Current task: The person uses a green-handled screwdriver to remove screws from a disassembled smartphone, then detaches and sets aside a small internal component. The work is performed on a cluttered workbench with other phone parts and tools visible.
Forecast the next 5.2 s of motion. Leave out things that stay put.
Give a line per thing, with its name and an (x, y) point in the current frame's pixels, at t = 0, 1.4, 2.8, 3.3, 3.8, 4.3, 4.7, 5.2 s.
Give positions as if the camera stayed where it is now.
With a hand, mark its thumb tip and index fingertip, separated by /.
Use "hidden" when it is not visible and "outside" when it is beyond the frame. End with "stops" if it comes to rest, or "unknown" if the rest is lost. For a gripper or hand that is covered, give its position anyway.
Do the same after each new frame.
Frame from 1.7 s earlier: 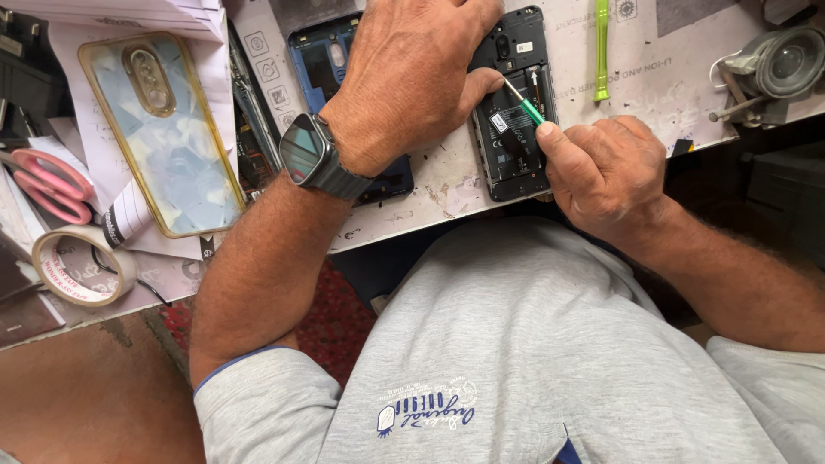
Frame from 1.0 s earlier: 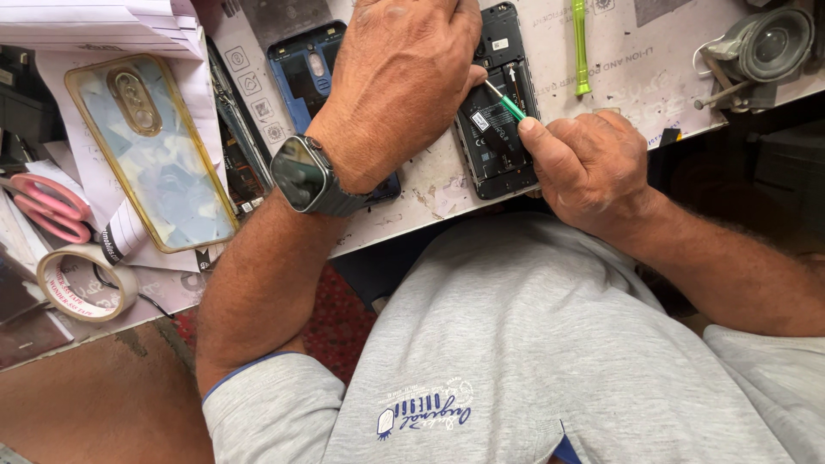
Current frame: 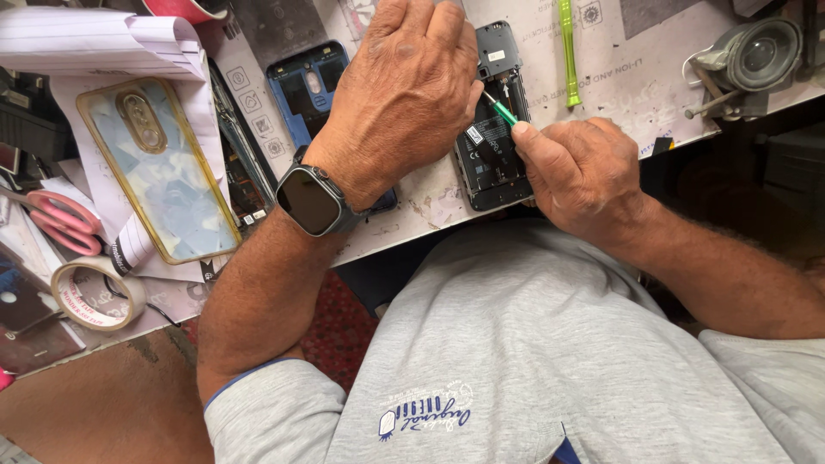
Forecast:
green-handled screwdriver: (504, 112) (566, 102) hidden (556, 85) stops
black motherboard cover plate: (494, 49) outside (378, 89) (324, 111) (404, 156) stops
blue phone back cover: (313, 103) (313, 103) (313, 103) (313, 103) (313, 103) (364, 127) (357, 130) (358, 138)
left hand: (478, 78)/(457, 23) (428, 5)/(438, 12) unknown
right hand: (520, 145)/(518, 124) (578, 134)/(581, 112) (404, 26)/(426, 47) (345, 52)/(357, 61) (397, 106)/(403, 96) (376, 106)/(398, 66) (389, 94)/(430, 75) (357, 115)/(369, 100)

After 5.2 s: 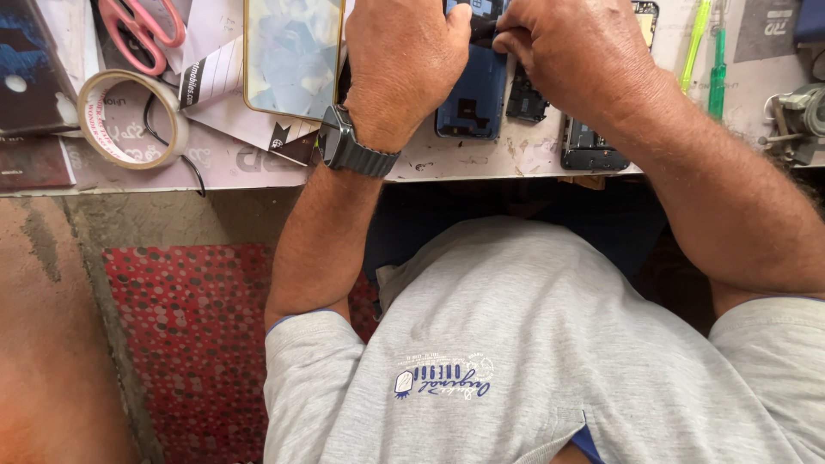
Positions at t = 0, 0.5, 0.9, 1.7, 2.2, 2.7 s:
blue phone back cover: (477, 64) (481, 59) (482, 56) stops
left hand: (460, 7)/(442, 9) (463, 6)/(446, 20) (466, 2)/(446, 16) outside (470, 2)/outside outside
right hand: (493, 38)/(504, 32) outside/(574, 1) (567, 2)/outside outside outside outside

